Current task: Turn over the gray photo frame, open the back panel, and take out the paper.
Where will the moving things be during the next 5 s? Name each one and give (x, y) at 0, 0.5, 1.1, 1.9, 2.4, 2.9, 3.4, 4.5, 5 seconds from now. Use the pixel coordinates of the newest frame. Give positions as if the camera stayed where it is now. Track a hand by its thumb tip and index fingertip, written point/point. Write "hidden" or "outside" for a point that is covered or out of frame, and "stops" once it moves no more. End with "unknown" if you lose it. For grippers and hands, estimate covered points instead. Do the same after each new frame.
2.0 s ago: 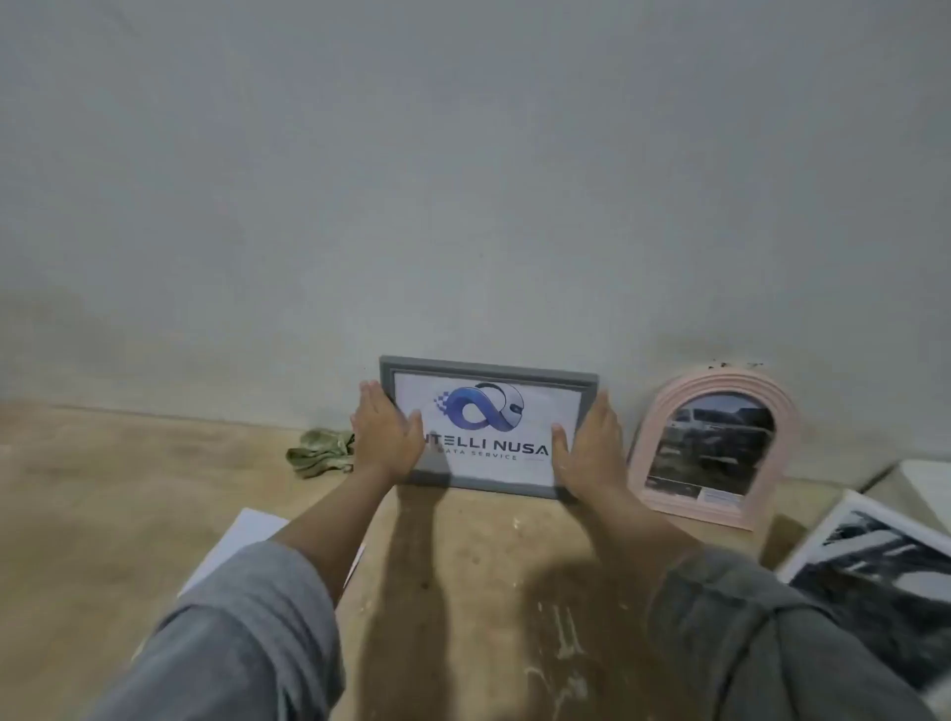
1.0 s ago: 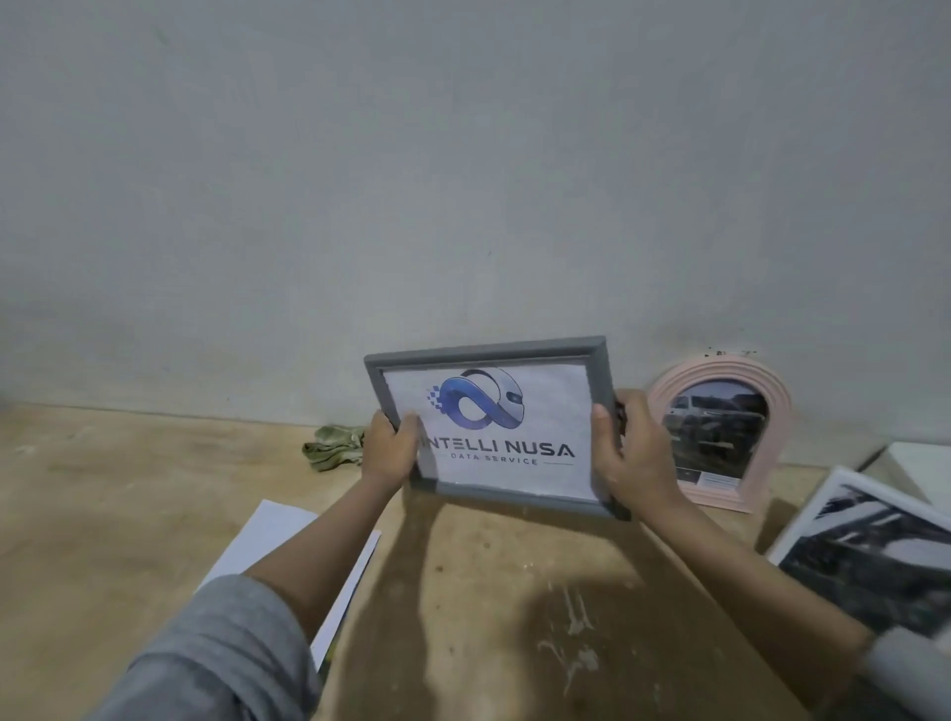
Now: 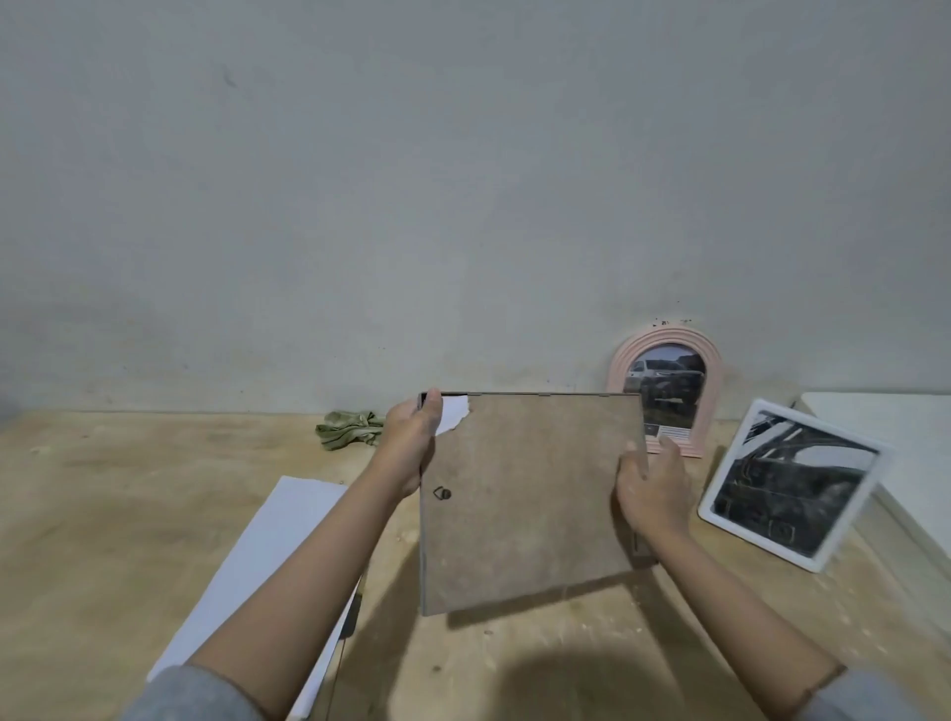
gray photo frame: (532, 498) (567, 545) (553, 573) (559, 568) (558, 562) (558, 567) (562, 568) (507, 577) (507, 577)
brown back panel: (532, 498) (567, 545) (553, 573) (557, 571) (557, 567) (559, 565) (562, 562) (507, 555) (565, 541)
left hand: (437, 389)/(419, 418) (477, 486)/(461, 511) (510, 573)/(462, 546) (512, 647)/(435, 577) (506, 647)/(431, 577) (509, 645)/(430, 572) (510, 640)/(444, 576) (449, 596)/(407, 573) (484, 551)/(464, 551)
right hand: (629, 444)/(652, 442) (677, 523)/(670, 523) (586, 580)/(643, 548) (466, 554)/(461, 506) (451, 559)/(457, 508) (455, 531)/(460, 510) (448, 534)/(460, 509) (574, 571)/(607, 573) (631, 553)/(666, 560)

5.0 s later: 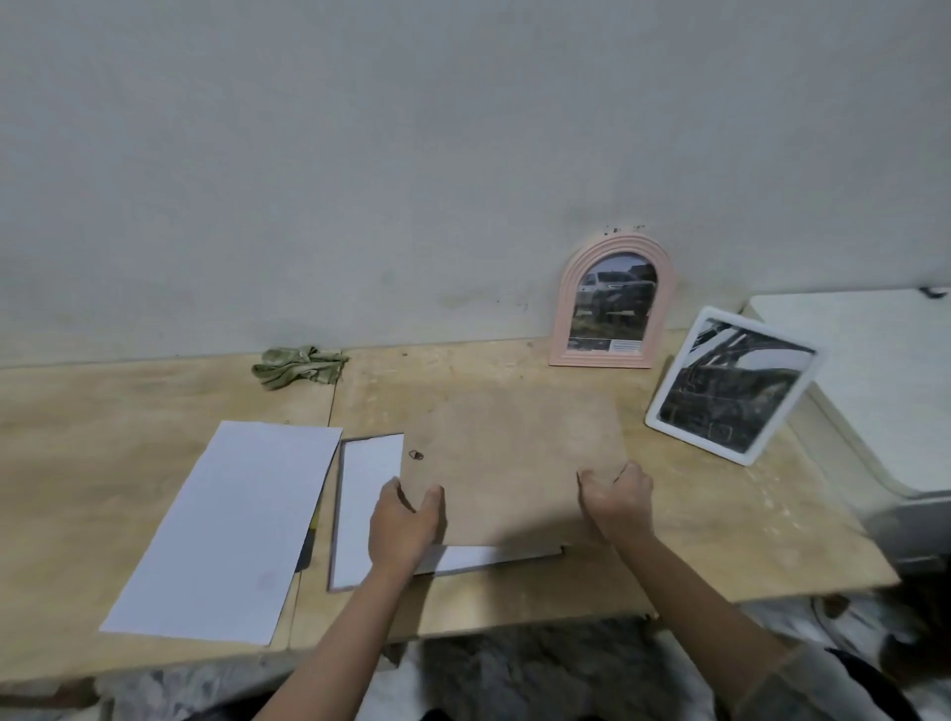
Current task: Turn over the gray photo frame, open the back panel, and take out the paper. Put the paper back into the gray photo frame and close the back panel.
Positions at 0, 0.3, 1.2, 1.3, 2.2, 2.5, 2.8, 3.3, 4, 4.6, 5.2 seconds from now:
brown back panel: (516, 467) (646, 517) (718, 536) (720, 540) (703, 527) (703, 527) (703, 527) (703, 527) hidden hidden hidden
white paper with blue logo: (379, 505) (379, 505) (379, 505) (379, 505) (463, 513) (465, 514) (463, 513) (448, 472) (159, 512) (44, 536) (39, 538)
left hand: (436, 483)/(416, 484) (570, 514)/(543, 511) (640, 554)/(615, 549) (614, 539)/(602, 543) (417, 508)/(366, 467) (425, 512)/(366, 470) (401, 510)/(356, 501) (362, 508)/(357, 516) (66, 607)/(51, 621) outside (35, 620)/outside
right hand: (582, 470)/(616, 473) (703, 535)/(739, 526) (700, 557)/(728, 514) (667, 547)/(689, 505) (499, 495)/(521, 438) (506, 493)/(527, 439) (527, 492)/(549, 440) (531, 452)/(539, 437) (235, 426)/(229, 415) (93, 448)/(98, 423) (179, 437)/(186, 419)

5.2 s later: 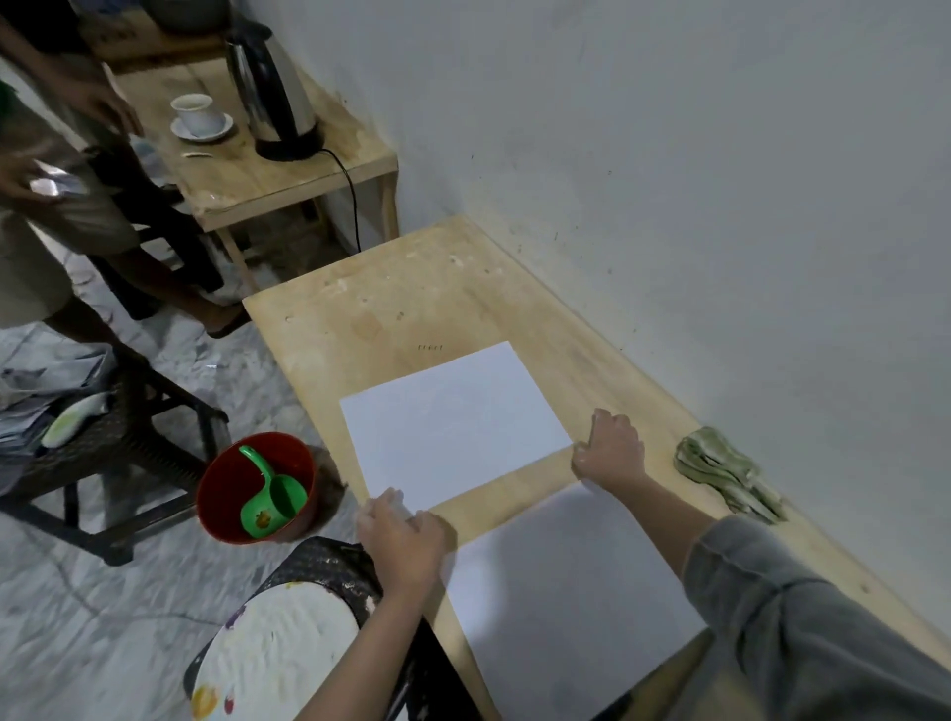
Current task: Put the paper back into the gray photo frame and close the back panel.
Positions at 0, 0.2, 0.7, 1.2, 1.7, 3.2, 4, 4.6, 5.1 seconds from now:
paper with dark logo print and white back: (572, 602) (583, 608) (570, 603) (566, 604) (567, 605) (610, 630) outside outside outside
left hand: (418, 513)/(394, 493) (444, 553)/(422, 529) (494, 609)/(454, 568) (498, 610)/(444, 556) (497, 612)/(445, 557) (484, 586)/(479, 578) outside/(738, 711) outside/(729, 704) outside
right hand: (582, 442)/(596, 427) (621, 481)/(636, 465) (631, 533)/(655, 514) (605, 533)/(647, 511) (606, 544)/(648, 510) (722, 563)/(716, 550) outside outside outside

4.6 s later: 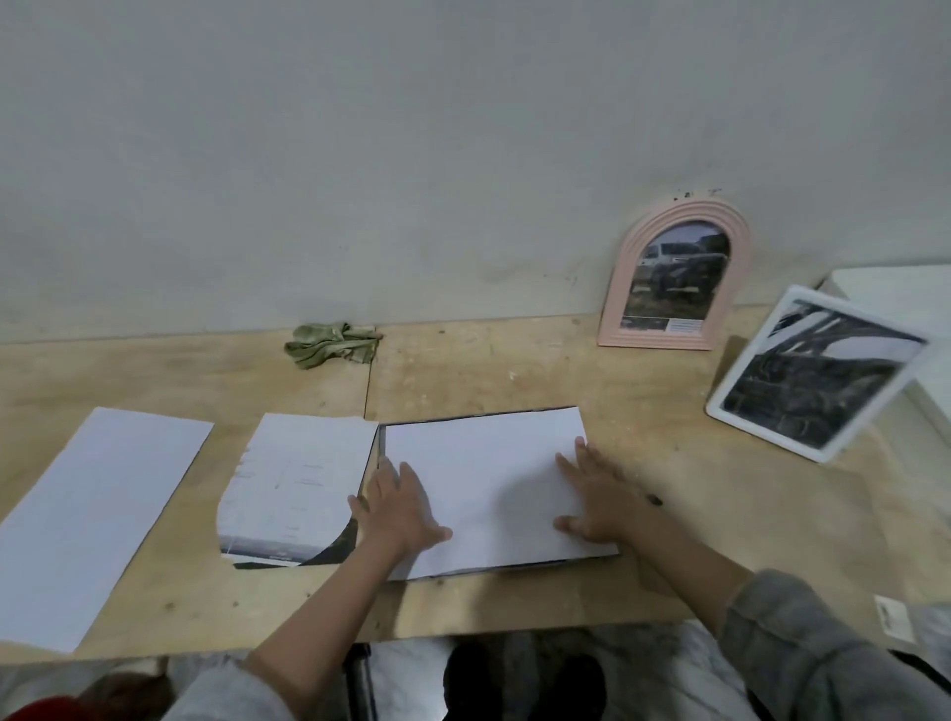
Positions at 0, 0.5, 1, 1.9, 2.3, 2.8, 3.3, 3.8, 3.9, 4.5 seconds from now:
brown back panel: (765, 547) (765, 547) (774, 538) (738, 541) (573, 507) (495, 493) (487, 491) stops
left hand: (453, 526)/(402, 457) (559, 507)/(508, 462) (721, 551)/(666, 522) (665, 530)/(620, 532) (498, 514)/(474, 530) (425, 507)/(406, 521) (430, 517)/(381, 497) (432, 528)/(378, 494) (432, 529)/(377, 495) (431, 535)/(389, 494)
right hand: (554, 517)/(561, 448) (629, 530)/(633, 473) (845, 570)/(869, 547) (834, 522)/(848, 531) (655, 480)/(673, 471) (562, 486)/(586, 462) (555, 510)/(572, 495) (537, 527)/(564, 463) (536, 527)/(563, 464) (548, 550)/(551, 474)

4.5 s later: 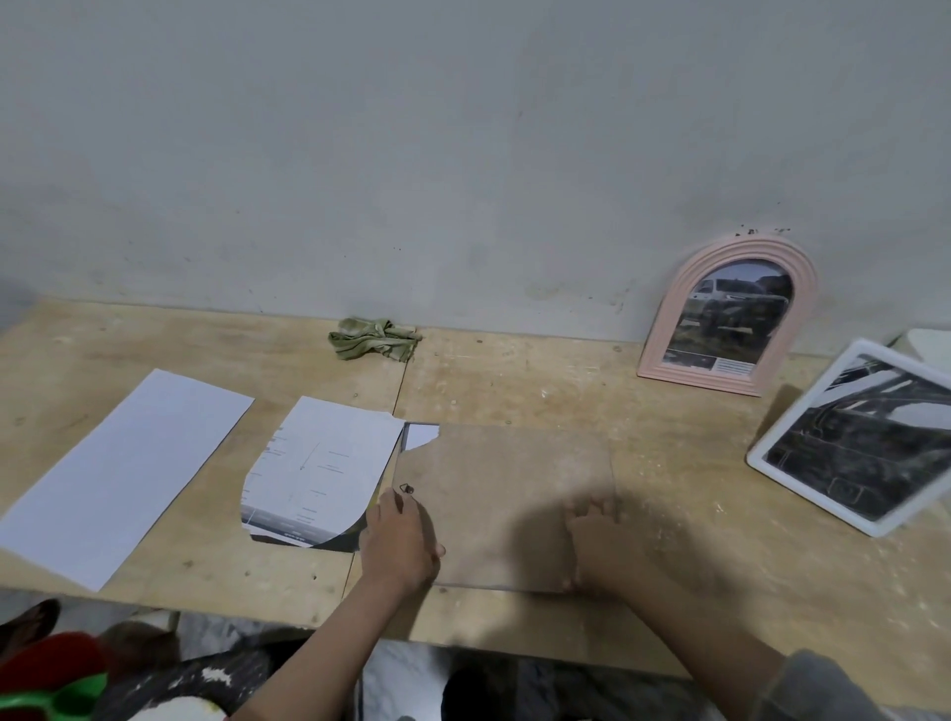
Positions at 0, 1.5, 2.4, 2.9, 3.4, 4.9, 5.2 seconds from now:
gray photo frame: (499, 505) (499, 505) (499, 505) (499, 505) (507, 505) (502, 382) (540, 306)
brown back panel: (504, 505) (509, 506) (506, 505) (504, 504) (507, 505) (507, 385) hidden
left hand: (442, 540)/(407, 492) (428, 547)/(457, 435) (393, 524)/(457, 435) (405, 512)/(448, 435) (412, 553)/(441, 472) (454, 419)/(423, 357) (546, 400)/(568, 325)
right hand: (559, 578)/(572, 500) (591, 538)/(574, 435) (593, 532)/(576, 442) (591, 554)/(584, 469) (606, 541)/(593, 524) (570, 399)/(574, 402) (569, 266)/(555, 312)

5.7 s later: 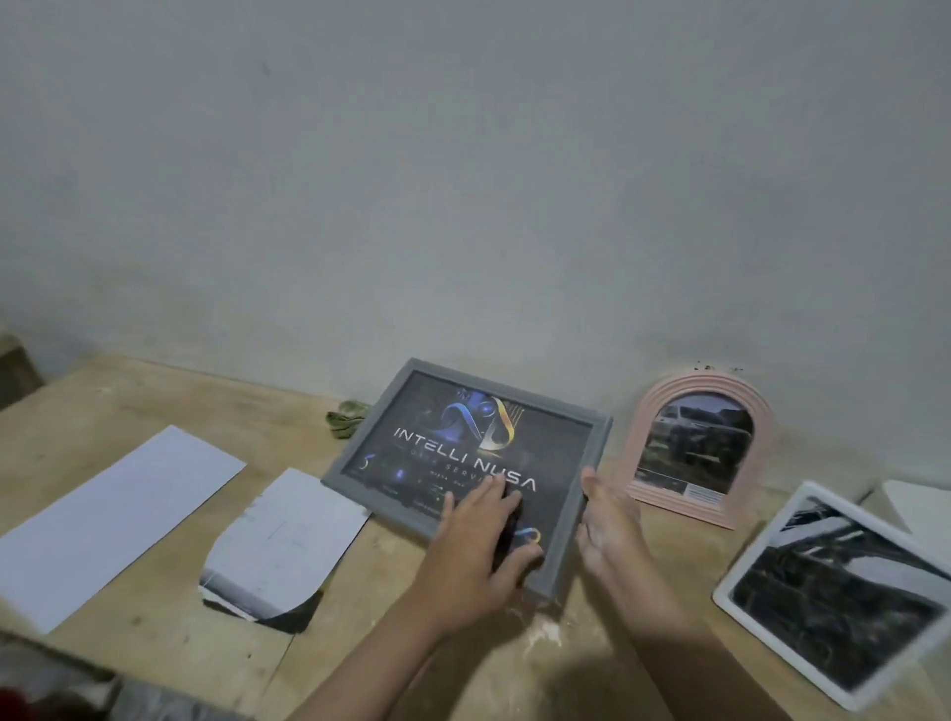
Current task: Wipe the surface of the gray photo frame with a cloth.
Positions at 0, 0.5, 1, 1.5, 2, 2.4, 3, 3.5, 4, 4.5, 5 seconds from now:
gray photo frame: (470, 473) (389, 547) (256, 504) (212, 497) (244, 470) (258, 453) (351, 464) (424, 438) (427, 434) (484, 440) (462, 436)
paper with dark logo print and white back: (470, 473) (388, 546) (253, 502) (210, 495) (241, 467) (256, 452) (351, 464) (425, 438) (428, 434) (478, 441) (460, 437)
green cloth: (348, 418) (348, 418) (348, 418) (356, 417) (333, 382) (336, 423) (460, 514) (497, 398) (528, 476) (496, 413) (516, 460)
left hand: (538, 547)/(521, 483) (272, 571)/(268, 579) (124, 534)/(131, 536) (77, 529)/(84, 532) (132, 486)/(136, 488) (135, 468)/(140, 469) (209, 491)/(210, 490) (292, 460)/(294, 457) (306, 442)/(304, 441) (359, 446)/(360, 449) (335, 457)/(336, 458)
right hand: (576, 468)/(564, 471) (483, 481)/(487, 505) (372, 438)/(366, 455) (377, 430)/(378, 429) (349, 396)/(348, 382) (367, 453)/(338, 414) (493, 503)/(455, 504) (548, 432)/(502, 391) (552, 468)/(519, 474) (540, 438)/(490, 401) (559, 443)/(504, 450)

